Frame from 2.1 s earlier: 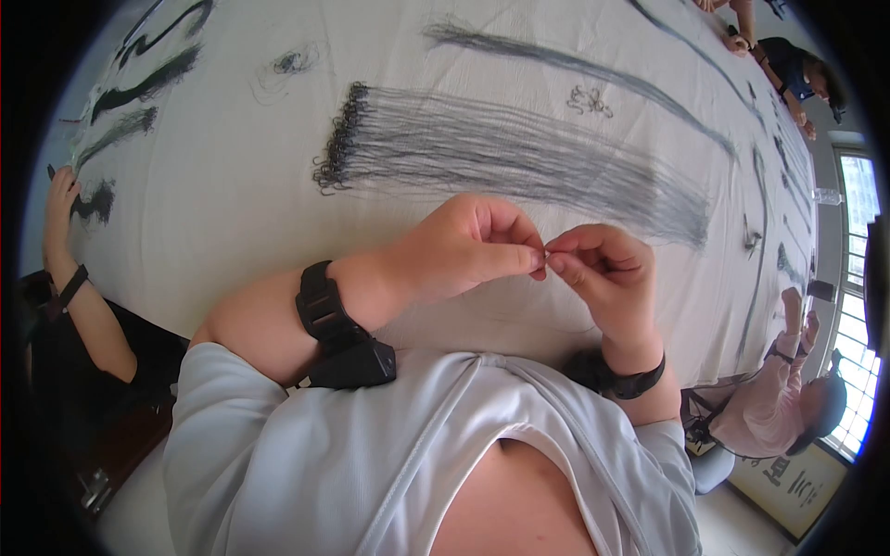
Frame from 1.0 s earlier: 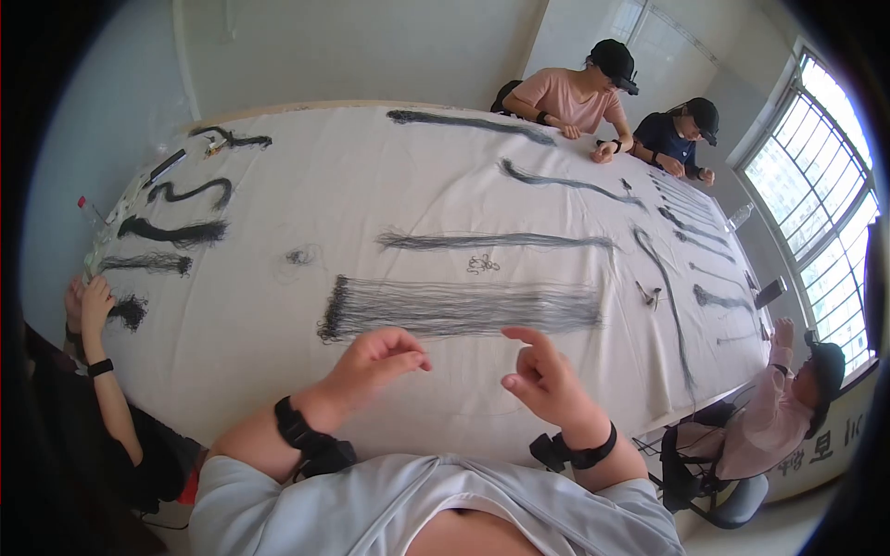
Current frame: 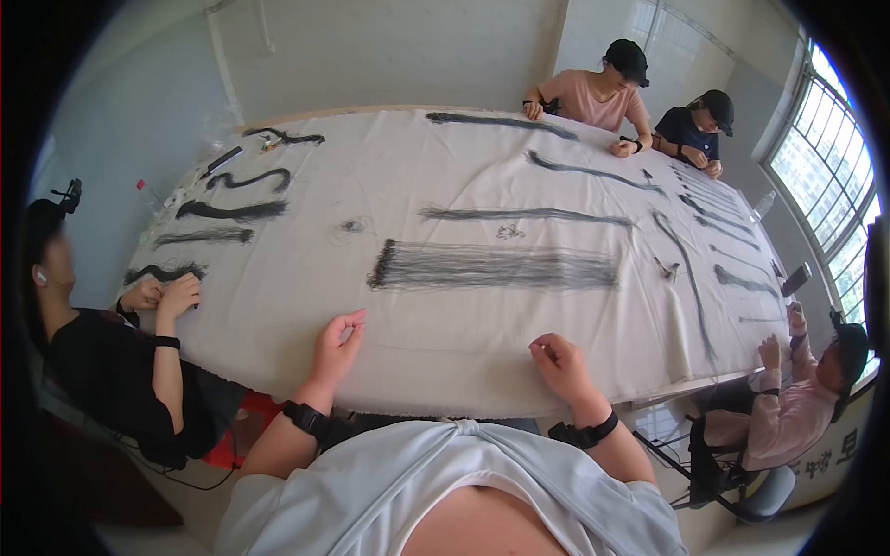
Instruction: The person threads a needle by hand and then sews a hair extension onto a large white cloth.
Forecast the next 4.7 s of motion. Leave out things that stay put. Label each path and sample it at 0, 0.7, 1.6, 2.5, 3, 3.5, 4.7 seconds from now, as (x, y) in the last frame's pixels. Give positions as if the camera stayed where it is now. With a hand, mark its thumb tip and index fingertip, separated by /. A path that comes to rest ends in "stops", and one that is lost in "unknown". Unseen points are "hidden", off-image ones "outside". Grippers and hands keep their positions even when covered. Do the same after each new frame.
thin black hair strand: (431, 352) (437, 364) (440, 360) (473, 350) (480, 352) (471, 371) (463, 375)
small metal needle: (537, 347) (540, 366) (539, 361) (542, 372) (606, 344) (593, 360) (587, 367)
left hand: (361, 326)/(361, 322) (354, 336)/(353, 335) (355, 334)/(353, 333) (355, 337)/(354, 336) (357, 340)/(355, 339) (359, 343)/(358, 341) (359, 348)/(356, 348)
right hand: (535, 349)/(537, 347) (539, 370)/(540, 368) (536, 364)/(537, 364) (542, 374)/(542, 375) (607, 344)/(600, 351) (596, 357)/(591, 364) (589, 366)/(585, 371)

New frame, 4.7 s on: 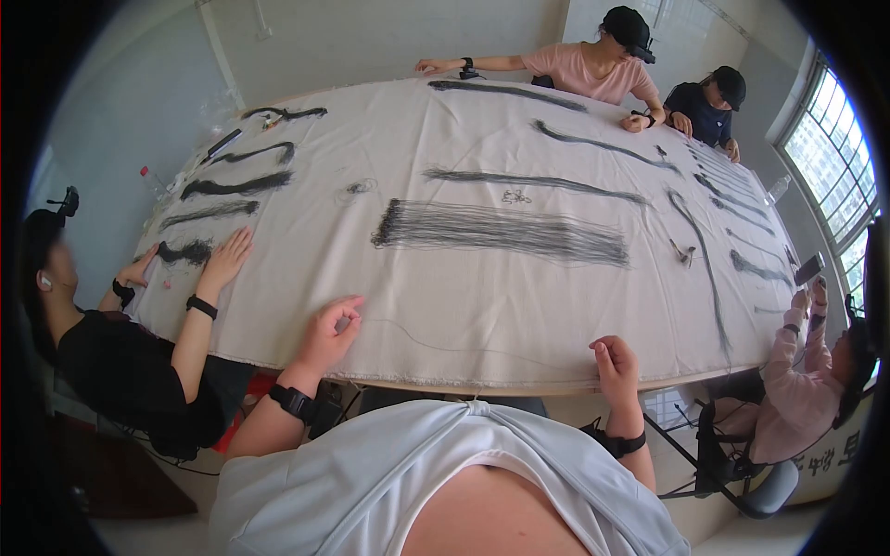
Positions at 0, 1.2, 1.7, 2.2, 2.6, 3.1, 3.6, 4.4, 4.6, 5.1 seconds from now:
thin black hair strand: (466, 350) (484, 355) (488, 354) hidden hidden hidden hidden (486, 328) (482, 331) (476, 335)
small metal needle: (597, 345) hidden hidden hidden hidden hidden hidden (503, 241) (500, 249) (502, 249)
left hand: (357, 320)/(354, 320) (303, 317)/(300, 314) (299, 323)/(296, 321) (298, 324)/(293, 321) (297, 328)/(293, 322) (295, 324)/(292, 319) (310, 119)/(329, 111) (475, 238)/(479, 239) stops
right hand: (599, 344)/(595, 349) (655, 333)/(650, 336) (663, 341)/(660, 348) (669, 340)/(663, 349) (618, 338)/(635, 341) (624, 342)/(637, 344) (722, 204)/(722, 190) (508, 244)/(507, 238) (504, 250)/(503, 248) (506, 248)/(508, 250)

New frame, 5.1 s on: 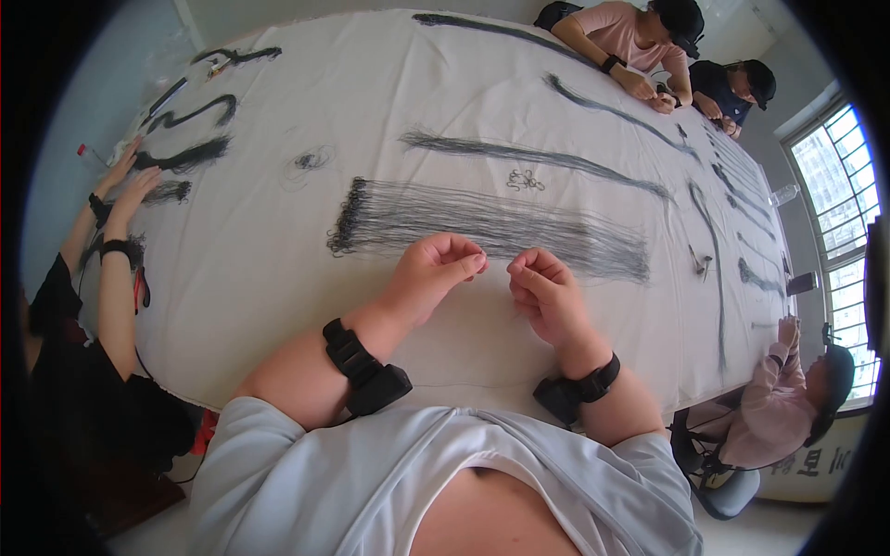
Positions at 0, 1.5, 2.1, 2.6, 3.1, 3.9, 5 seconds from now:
right hand: (517, 268)/(519, 269) (506, 271)/(508, 274) (504, 276)/(506, 279) (503, 275)/(502, 275) (503, 275)/(501, 274) (514, 267)/(513, 269) (504, 275)/(504, 277)

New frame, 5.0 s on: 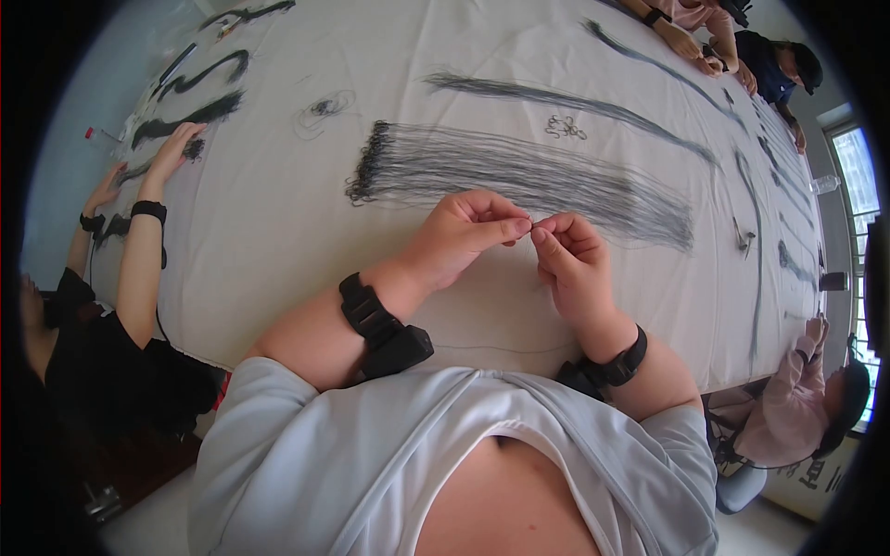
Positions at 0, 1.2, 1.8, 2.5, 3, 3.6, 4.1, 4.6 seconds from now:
small metal needle: (535, 227) (534, 226) (533, 226) (529, 233) (527, 230) (538, 227) (540, 240) (547, 242)
left hand: (519, 225)/(523, 218) (523, 228)/(527, 221) (519, 223)/(524, 215) (520, 225)/(526, 218) (518, 225)/(521, 221) (524, 237)/(527, 232) (528, 250)/(532, 245) (525, 245)/(534, 249)
right hand: (541, 231)/(541, 232) (545, 230)/(544, 228) (539, 231)/(540, 232) (532, 238)/(533, 235) (537, 238)/(532, 238) (557, 224)/(548, 212) (542, 239)/(538, 236) (538, 240)/(539, 242)

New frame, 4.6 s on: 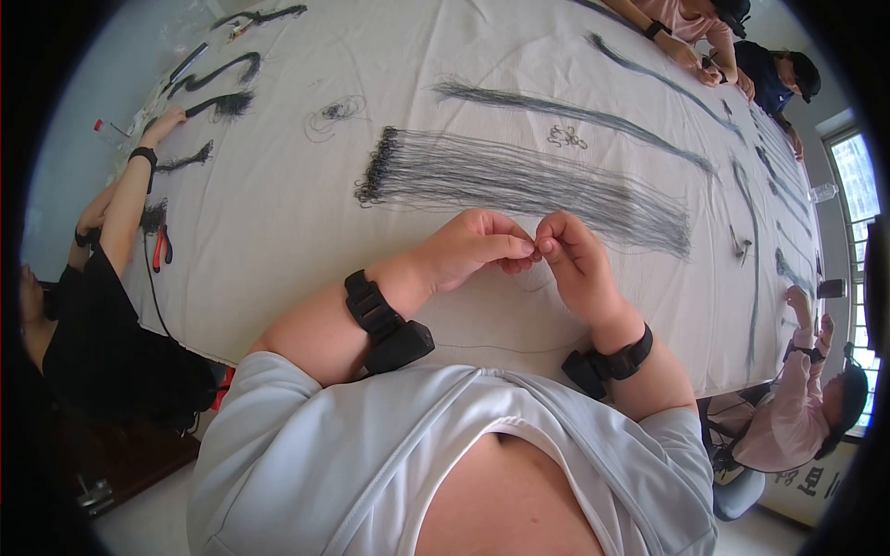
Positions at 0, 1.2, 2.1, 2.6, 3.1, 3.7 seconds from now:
small metal needle: (548, 245) (563, 250) (554, 237) (543, 238) (535, 245) (529, 249)
left hand: (527, 247)/(536, 251) (529, 248)/(532, 252) (528, 244)/(530, 248) (509, 211)/(515, 215) stops

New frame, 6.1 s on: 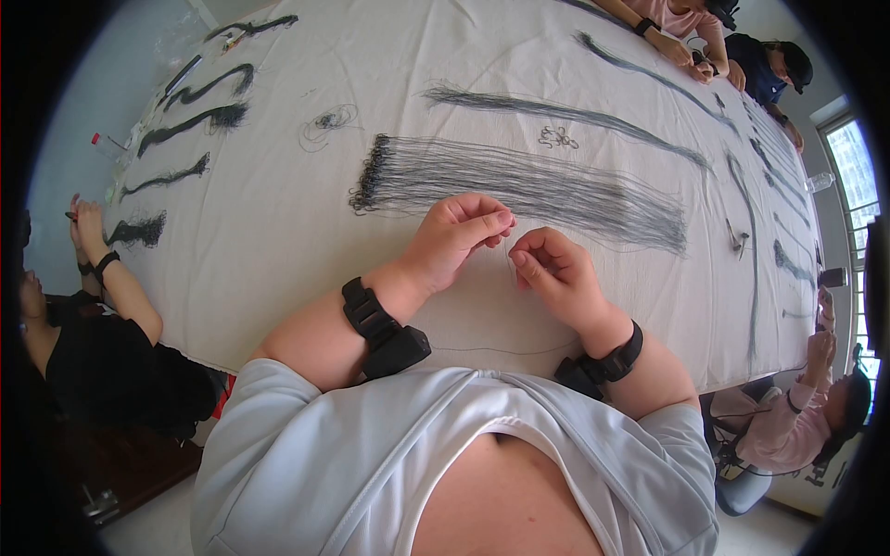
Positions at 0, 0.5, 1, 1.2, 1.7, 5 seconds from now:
small metal needle: (516, 254) (516, 254) (517, 254) (546, 235) (529, 263) hidden
right hand: (517, 260)/(515, 255) (518, 260)/(515, 255) (518, 259)/(517, 253) (530, 247)/(543, 217) (509, 266)/(510, 256) unknown

